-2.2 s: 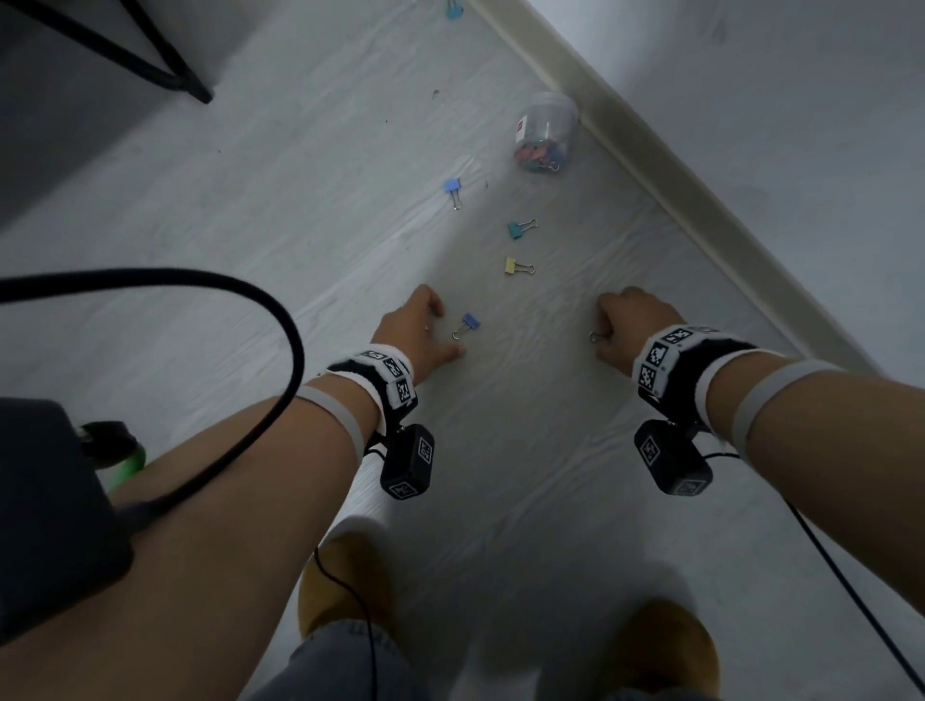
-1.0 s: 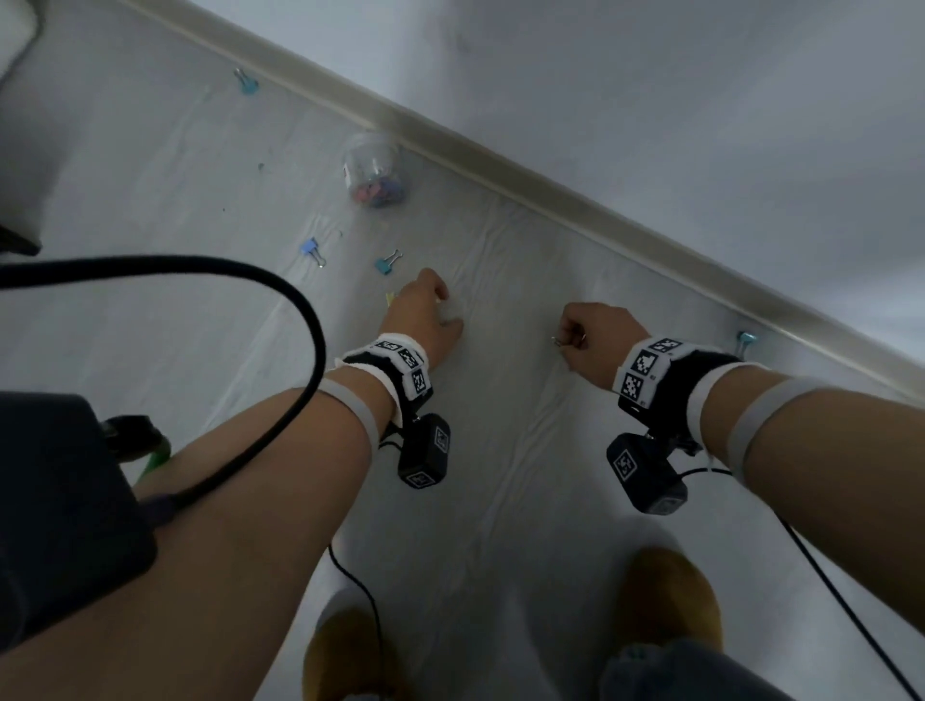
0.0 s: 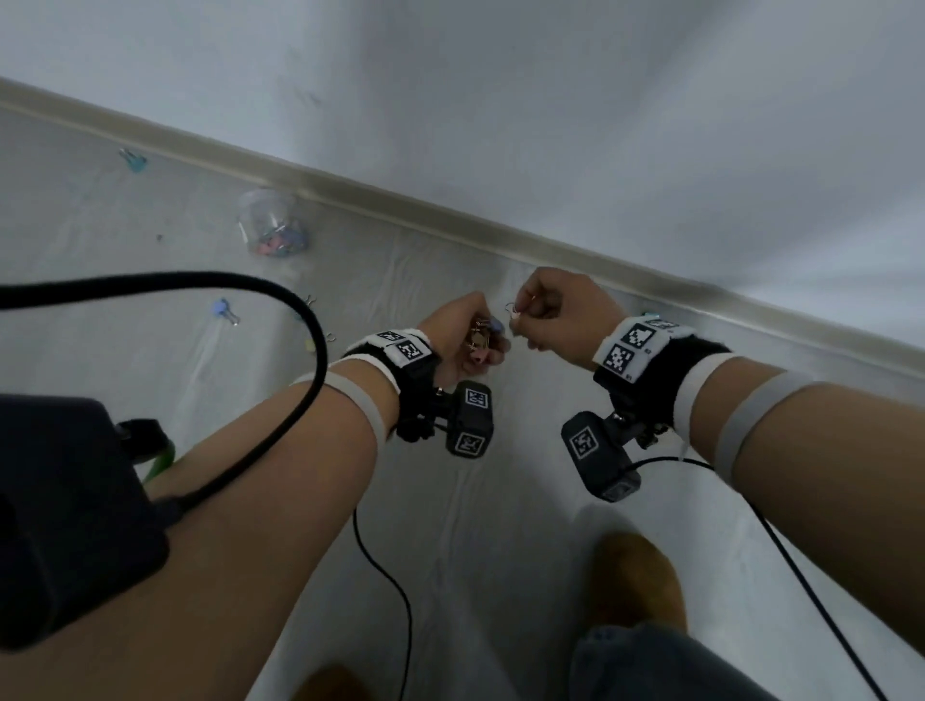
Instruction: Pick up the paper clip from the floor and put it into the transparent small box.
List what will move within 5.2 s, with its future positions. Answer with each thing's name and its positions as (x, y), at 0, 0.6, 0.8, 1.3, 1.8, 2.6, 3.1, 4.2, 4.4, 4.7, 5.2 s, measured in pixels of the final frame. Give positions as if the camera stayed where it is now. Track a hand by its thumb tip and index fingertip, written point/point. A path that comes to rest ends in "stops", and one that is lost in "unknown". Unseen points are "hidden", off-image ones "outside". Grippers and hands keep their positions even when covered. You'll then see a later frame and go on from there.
teal binder clip: (645, 321) (645, 321) (645, 324) (449, 337) hidden hidden hidden hidden hidden hidden hidden
teal binder clip: (296, 313) (296, 313) (296, 313) (296, 313) (296, 313) (296, 313) hidden (26, 217) (109, 289) stops
yellow binder clip: (311, 345) (311, 345) (311, 345) (311, 345) (311, 345) (311, 345) hidden (55, 298) (55, 303) hidden hidden
handful of colored binder clips: (480, 343) (555, 333) (529, 329) (441, 350) (242, 384) (177, 330) hidden (53, 291) (46, 304) (43, 338) (94, 318)
left hand: (492, 323)/(497, 331) (568, 315)/(582, 331) (539, 305)/(545, 324) (438, 308)/(460, 324) (233, 334)/(247, 367) (208, 323)/(194, 328) (221, 302)/(204, 303) (19, 255)/(41, 251) (12, 268)/(22, 276) (42, 324)/(58, 325) (112, 294)/(104, 313)
right hand: (515, 322)/(521, 312) (663, 360)/(661, 319) (640, 343)/(647, 313) (454, 325)/(461, 313) (359, 352)/(343, 309) (291, 356)/(256, 298) (290, 343)/(273, 325) outside (60, 215)/(59, 215) (160, 224)/(109, 172) (153, 236)/(116, 169)

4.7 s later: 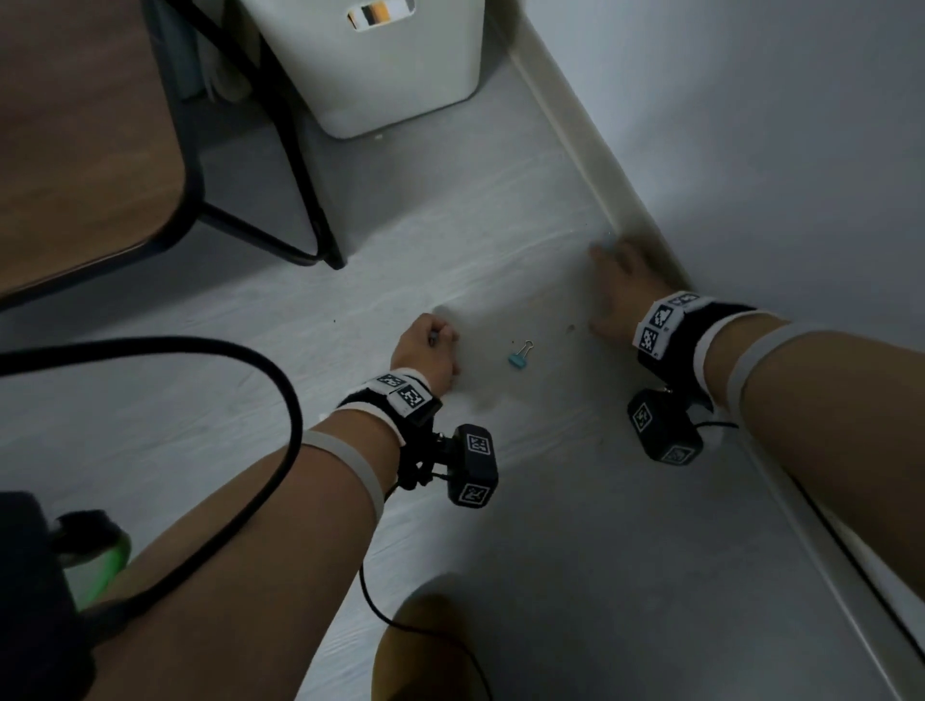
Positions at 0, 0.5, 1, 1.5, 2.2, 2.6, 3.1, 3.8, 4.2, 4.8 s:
clear round plastic jar: (683, 415) (683, 415) (683, 415) (683, 415) (683, 415) (683, 415) (683, 415) (646, 424) (618, 408) (591, 423)
teal binder clip: (517, 358) (517, 358) (523, 356) (527, 385) hidden hidden hidden hidden hidden hidden
teal binder clip: (607, 256) (606, 266) hidden hidden (509, 395) (517, 402) (528, 413) hidden hidden hidden
handful of colored binder clips: (434, 337) (479, 357) (492, 386) (507, 419) (445, 439) (427, 443) (481, 446) (563, 451) (561, 468) (542, 469)
left hand: (443, 327)/(451, 336) (511, 355)/(488, 358) (530, 364)/(502, 347) (526, 393)/(525, 401) (458, 413)/(456, 430) (435, 413)/(445, 422) (522, 381)/(545, 392) (602, 404)/(593, 427) (567, 370)/(612, 457) (564, 382)/(591, 457)
right hand: (589, 325)/(593, 252) (578, 333)/(600, 255) (577, 385)/(578, 335) (573, 381)/(567, 368) (519, 437)/(517, 371) (518, 428)/(510, 406) (511, 426)/(518, 403) (635, 456)/(657, 405) (605, 457)/(633, 394) (606, 488)/(605, 401)

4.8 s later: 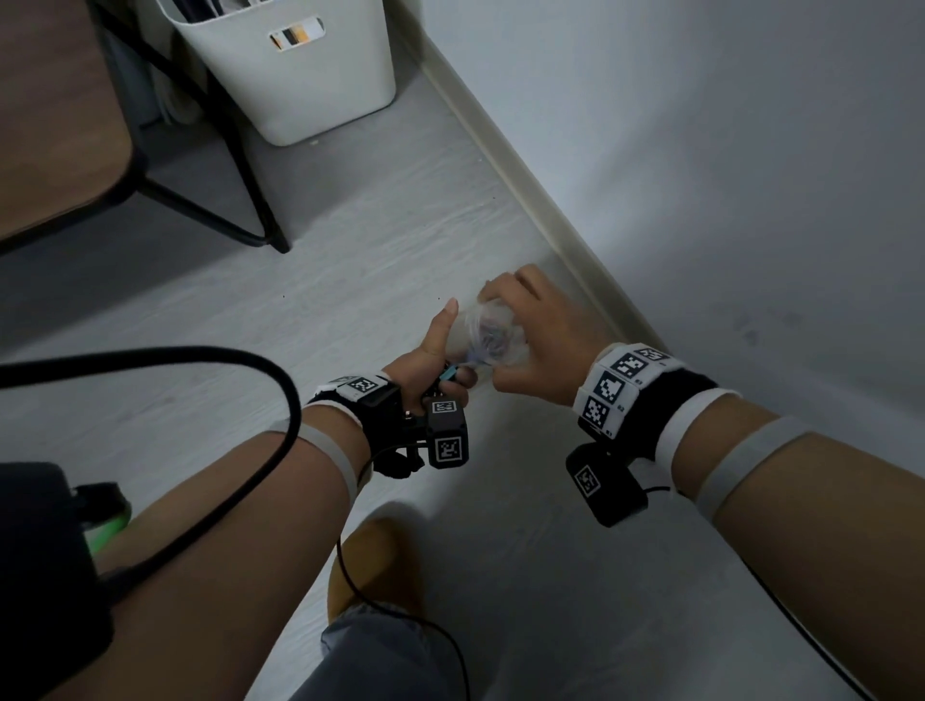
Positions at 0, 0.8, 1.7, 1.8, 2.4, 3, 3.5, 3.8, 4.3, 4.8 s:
clear round plastic jar: (487, 335) (501, 324) (512, 322) (512, 323) (497, 307) (513, 329) (467, 315) (279, 37) hidden hidden
handful of colored binder clips: (448, 374) (449, 354) (502, 316) (506, 325) (496, 304) hidden hidden hidden hidden hidden
left hand: (458, 300)/(487, 360) (461, 295)/(471, 340) (491, 231)/(522, 283) (490, 229)/(528, 268) (482, 267)/(510, 299) (529, 300)/(534, 315) (462, 242)/(509, 294) unknown
right hand: (495, 377)/(487, 307) (479, 366)/(494, 294) (485, 354)/(508, 301) (485, 351)/(509, 299) (476, 338)/(503, 284) (487, 355)/(518, 293) (411, 322)/(460, 237) unknown

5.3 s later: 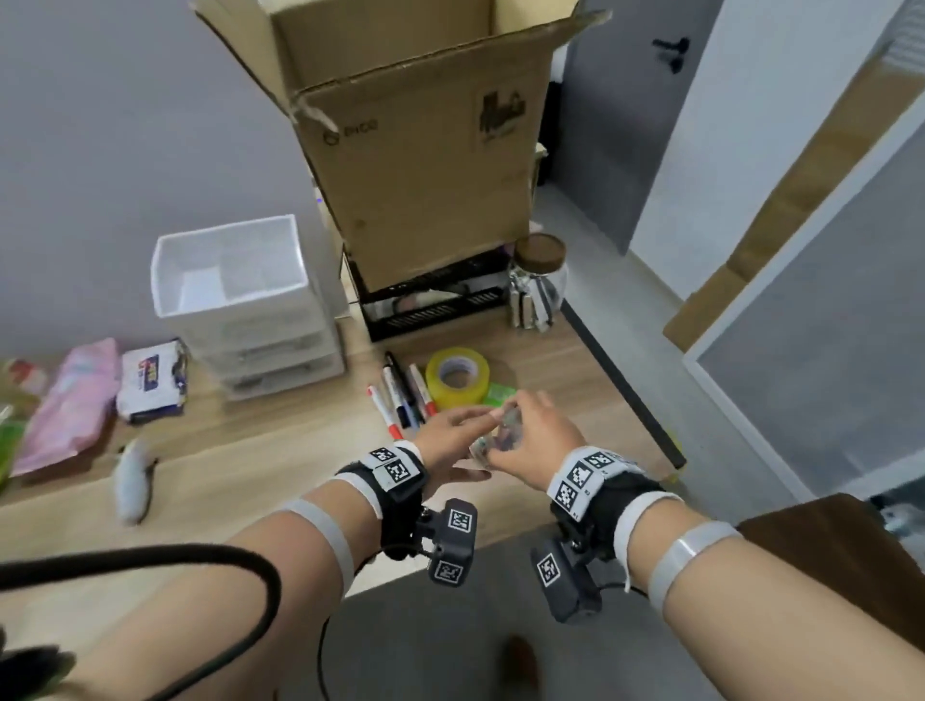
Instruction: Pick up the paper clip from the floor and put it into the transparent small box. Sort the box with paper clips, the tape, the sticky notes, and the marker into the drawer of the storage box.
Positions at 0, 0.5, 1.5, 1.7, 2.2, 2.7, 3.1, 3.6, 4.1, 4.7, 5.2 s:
clear round plastic jar: (499, 432) (317, 338) (212, 256) stops
yellow tape roll: (457, 376) (457, 376) (457, 376) (457, 376) (457, 376) (457, 376) (456, 371) (351, 294) (275, 324) (267, 318) hidden
clear plastic drawer: (257, 337) (257, 337) (257, 337) (257, 337) (290, 329) (288, 352) (288, 352) (288, 352) (288, 352) (289, 341) (270, 320)
left hand: (505, 413)/(506, 416) (245, 344)/(242, 343) (179, 297)/(173, 300) (192, 291)/(188, 295) (192, 290)/(184, 293) (226, 347)/(203, 330) (222, 367)/(222, 348) (231, 366)/(234, 372) (209, 342)/(183, 326) (196, 291)/(183, 297) (193, 292)/(180, 296)
right hand: (480, 455)/(504, 413) (294, 354)/(307, 307) (197, 262)/(209, 259) (258, 313)/(263, 329) (260, 316)/(266, 335) (383, 376)/(389, 372) (438, 402)/(451, 390) (345, 318)/(375, 301) (266, 339)/(288, 324) (274, 361)/(275, 374) (272, 353)/(272, 341)

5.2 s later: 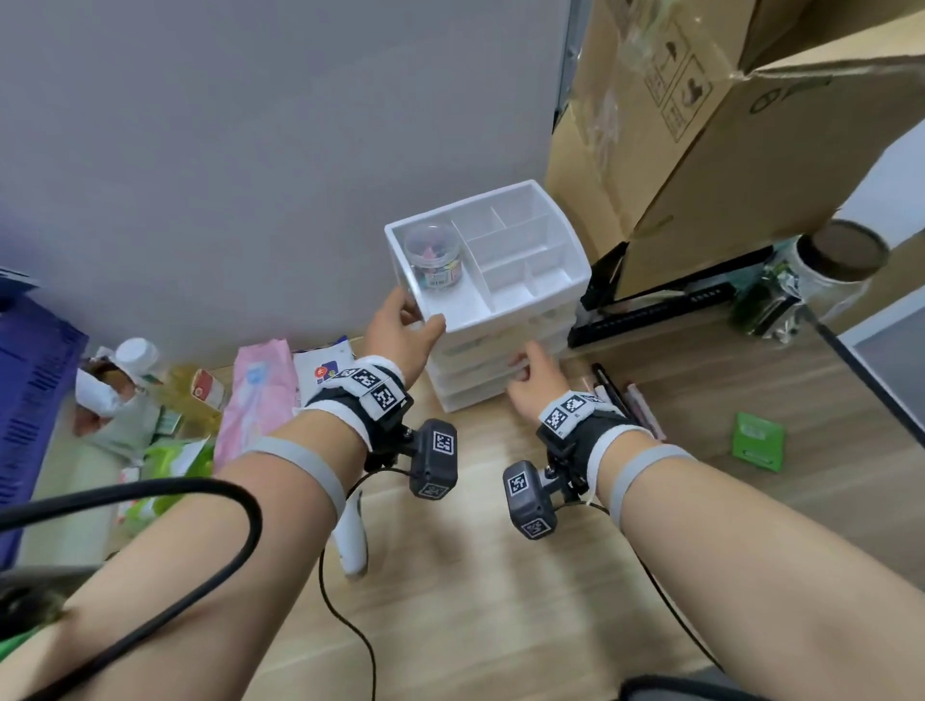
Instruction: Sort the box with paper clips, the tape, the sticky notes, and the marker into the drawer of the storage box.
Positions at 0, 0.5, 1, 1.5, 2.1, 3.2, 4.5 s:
green sticky note pack: (757, 441) (757, 441) (757, 441) (739, 435) (639, 349) (514, 365) hidden
clear plastic drawer: (484, 371) (509, 359) (532, 397) (562, 392) (562, 392) (523, 382) (505, 361)
left hand: (446, 317)/(427, 320) (442, 313)/(426, 320) (455, 318)/(419, 333) (493, 400)/(443, 412) (483, 418)/(443, 418) (446, 315)/(427, 319) (455, 313)/(452, 328)
right hand: (514, 387)/(510, 369) (497, 362)/(495, 374) (527, 420)/(528, 438) (739, 458)/(739, 411) (662, 360)/(653, 349) (542, 405)/(549, 434) (492, 377)/(496, 383)

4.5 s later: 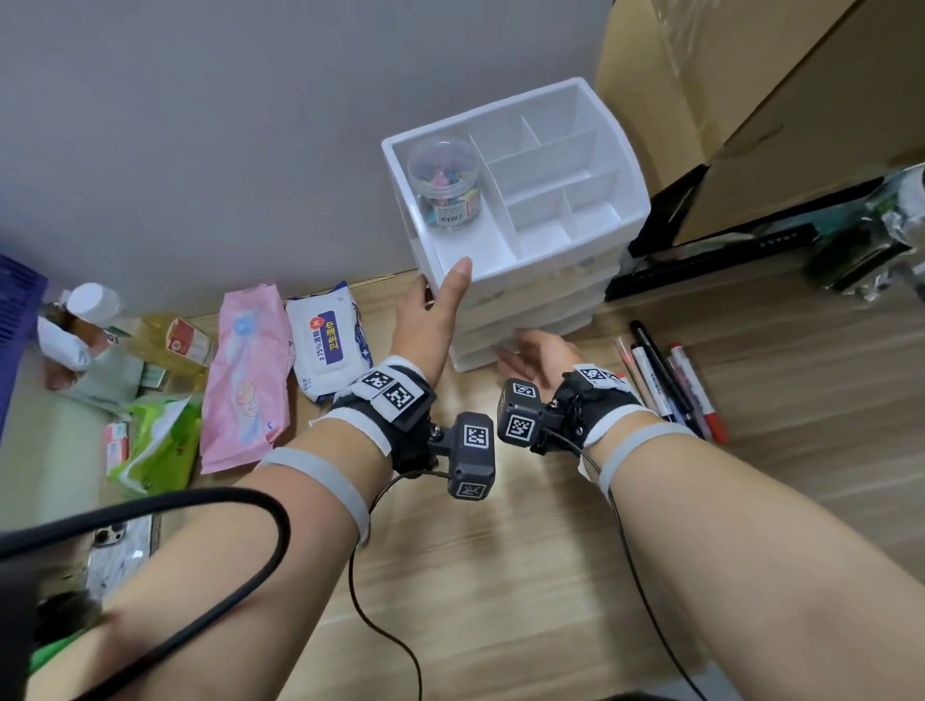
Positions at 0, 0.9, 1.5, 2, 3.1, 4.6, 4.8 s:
clear plastic drawer: (513, 344) (544, 378) stops
bunch of markers: (668, 384) (659, 374) (658, 347) (647, 343) (607, 347) (523, 387) (555, 377)
light blue pen: (681, 440) (681, 440) (681, 440) (493, 483) (506, 340) (487, 372) (530, 352)
thin beige pen: (630, 367) (630, 367) (630, 367) hidden (530, 400) hidden hidden
left hand: (472, 258)/(468, 277) (498, 348)/(432, 347) (483, 417)/(461, 384) (527, 480)/(475, 474) (543, 361)/(559, 375) (505, 379)/(490, 389) (521, 377)/(530, 352)
right hand: (514, 335)/(518, 341) (642, 410)/(687, 365) (666, 388)/(679, 371) (642, 384)/(655, 375) (626, 386)/(620, 368) (524, 395)/(530, 352) (583, 382)/(588, 361)

